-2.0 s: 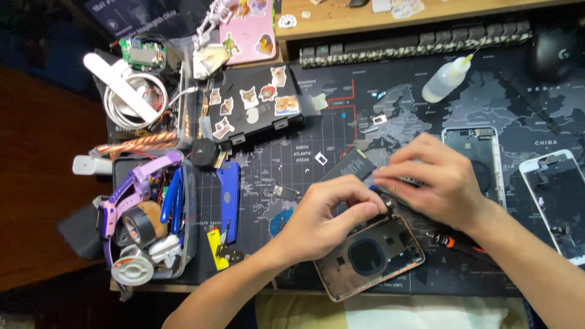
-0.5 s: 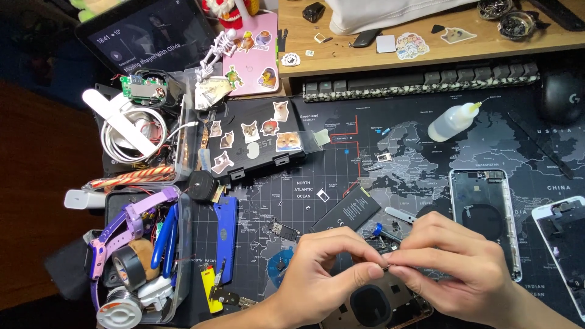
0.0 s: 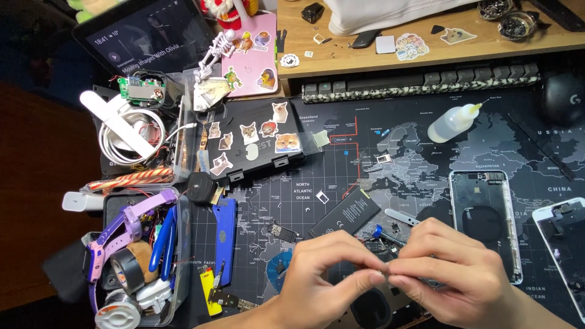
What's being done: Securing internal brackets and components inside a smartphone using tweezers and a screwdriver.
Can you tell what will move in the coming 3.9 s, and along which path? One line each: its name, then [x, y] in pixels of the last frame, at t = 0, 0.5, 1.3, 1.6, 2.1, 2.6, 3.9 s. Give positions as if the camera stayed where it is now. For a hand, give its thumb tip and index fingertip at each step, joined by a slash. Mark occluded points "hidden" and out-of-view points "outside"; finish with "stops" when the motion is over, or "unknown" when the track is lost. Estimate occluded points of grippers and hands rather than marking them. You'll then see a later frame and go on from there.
tiny metal phone component: [386, 272] [388, 271] [390, 287] [394, 289] [391, 285] stops
left hand: [383, 273]/[381, 268] [387, 281]/[384, 274] [383, 285]/[383, 279] [390, 291]/[388, 284] [388, 289]/[385, 278] [389, 287]/[384, 276] [388, 289]/[380, 285]
right hand: [392, 280]/[388, 268] [393, 287]/[392, 276] [395, 295]/[397, 280] [399, 292]/[400, 277] [395, 290]/[396, 277] [394, 287]/[398, 278] [393, 290]/[397, 284]

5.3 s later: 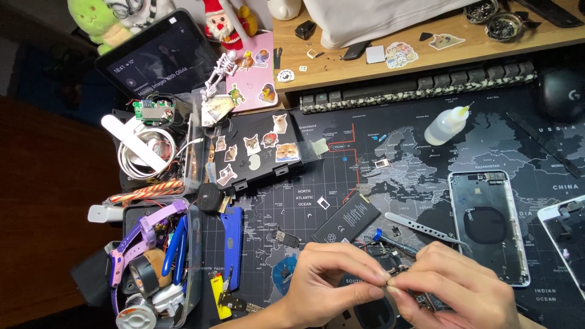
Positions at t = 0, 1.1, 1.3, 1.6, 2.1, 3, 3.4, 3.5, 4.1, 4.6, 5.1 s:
tiny metal phone component: [385, 287] [385, 286] [385, 287] [388, 288] [390, 296] [387, 300] [388, 296] [389, 296] [388, 294] stops
left hand: [384, 292]/[380, 283] [387, 291]/[380, 283] [388, 290]/[380, 281] [385, 292]/[382, 284] [388, 297]/[381, 291] [382, 303]/[380, 296] [383, 300]/[381, 293] [384, 300]/[383, 294] [382, 295]/[384, 293] [380, 292]/[381, 291] [385, 294]/[385, 286]
right hand: [390, 289]/[392, 283] [390, 289]/[392, 284] [389, 290]/[390, 285] [390, 293]/[390, 284] [393, 301]/[395, 288] [394, 295]/[392, 303] [391, 294]/[392, 303] [390, 294]/[393, 304] [389, 294]/[391, 305] [391, 291]/[392, 294] [393, 293]/[397, 289]

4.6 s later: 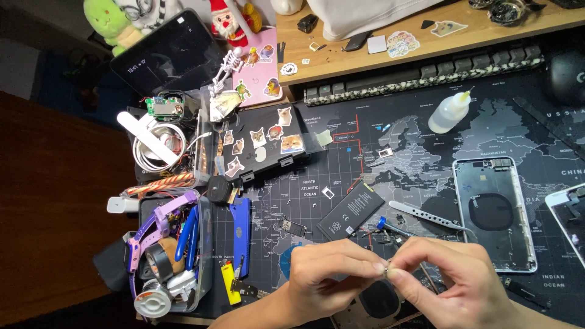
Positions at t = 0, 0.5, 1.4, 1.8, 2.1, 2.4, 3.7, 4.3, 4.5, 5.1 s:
tiny metal phone component: [388, 269] [389, 271] [386, 273] [388, 267] [387, 272] [388, 273] [388, 291] [387, 288] [385, 284] [386, 280]
left hand: [380, 274]/[380, 272] [385, 276]/[385, 268] [383, 273]/[381, 270] [382, 269]/[382, 267] [380, 272]/[382, 270] [380, 275]/[382, 272] [379, 288]/[386, 283] [378, 285]/[385, 279] [378, 283]/[381, 278] [382, 278]/[386, 279]
right hand: [391, 272]/[393, 277] [392, 274]/[397, 271] [393, 281]/[396, 272] [397, 278]/[395, 266] [394, 278]/[396, 268] [396, 280]/[395, 269] [390, 291]/[392, 282] [396, 287]/[395, 284] stops

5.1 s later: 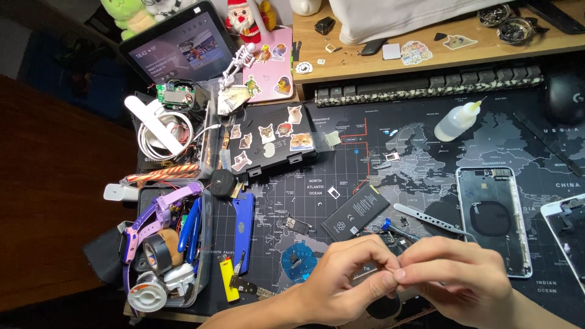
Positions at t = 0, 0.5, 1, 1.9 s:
left hand: [395, 274]/[396, 276] [393, 274]/[395, 275] [390, 271]/[392, 275] [381, 263]/[383, 270]

